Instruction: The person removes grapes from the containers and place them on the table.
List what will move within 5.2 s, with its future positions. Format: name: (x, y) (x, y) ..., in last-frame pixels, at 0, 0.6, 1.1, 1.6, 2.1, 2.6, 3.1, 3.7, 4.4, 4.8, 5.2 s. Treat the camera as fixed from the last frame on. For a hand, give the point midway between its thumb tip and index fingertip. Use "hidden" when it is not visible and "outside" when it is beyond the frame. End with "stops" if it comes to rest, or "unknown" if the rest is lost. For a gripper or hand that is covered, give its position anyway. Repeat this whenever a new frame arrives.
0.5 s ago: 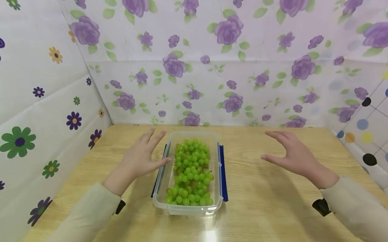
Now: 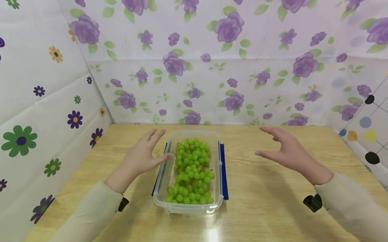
left hand: (167, 141) (167, 142) (165, 142) (164, 146) (164, 148) stops
right hand: (254, 139) (239, 137) (226, 144) (216, 148) (206, 152) (197, 155) (191, 161) (186, 167) (184, 173) (186, 174) (187, 177)

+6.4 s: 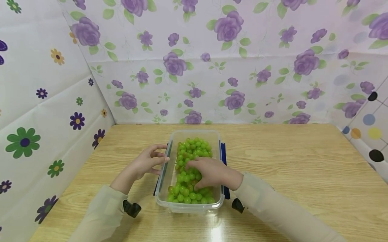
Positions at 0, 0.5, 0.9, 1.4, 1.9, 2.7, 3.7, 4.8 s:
bunch of green grapes: (195, 175) (193, 175) (193, 175) (192, 173) (191, 173) (192, 167) (195, 153) (207, 144)
right hand: (188, 179) (187, 177) (187, 176) (187, 173) (188, 172) (191, 167) (197, 153) (211, 144)

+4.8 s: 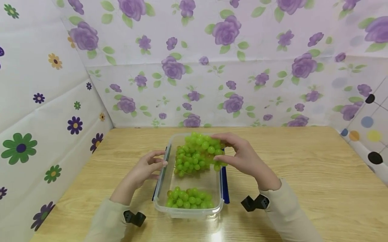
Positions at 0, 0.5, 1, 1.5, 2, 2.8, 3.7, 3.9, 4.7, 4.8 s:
bunch of green grapes: (206, 147) (215, 141) (221, 139) (227, 135) (235, 134) (240, 138) (243, 142) (245, 143) (245, 147) (246, 147)
right hand: (210, 147) (219, 141) (224, 139) (230, 134) (236, 132) (240, 133) (242, 135) (244, 136) (244, 139) (244, 140)

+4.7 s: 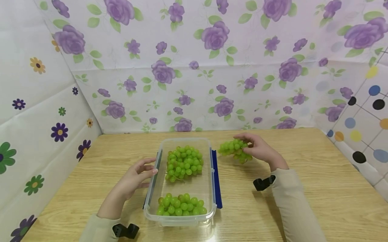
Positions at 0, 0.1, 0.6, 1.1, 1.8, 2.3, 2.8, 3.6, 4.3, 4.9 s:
right hand: (235, 142) (235, 143) (234, 145) (234, 145) (235, 142) (231, 140) (223, 139) (211, 152) (202, 167) (189, 183)

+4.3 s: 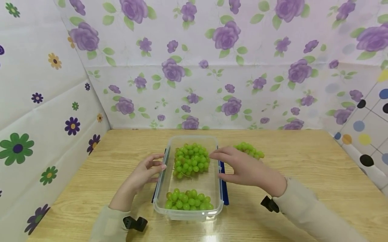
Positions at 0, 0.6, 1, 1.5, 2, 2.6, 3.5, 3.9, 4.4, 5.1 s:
right hand: (210, 165) (198, 179) (192, 182) (186, 186) (182, 186) (179, 193) (178, 198) stops

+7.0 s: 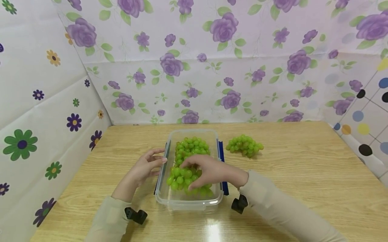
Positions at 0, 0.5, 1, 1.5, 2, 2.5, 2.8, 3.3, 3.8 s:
bunch of green grapes: (189, 180) (191, 173) (192, 170) (196, 165) (200, 162) (207, 160) (214, 160) (224, 158) (235, 160)
right hand: (182, 177) (186, 169) (189, 166) (193, 161) (197, 157) (205, 156) (212, 155) (222, 154) (231, 156)

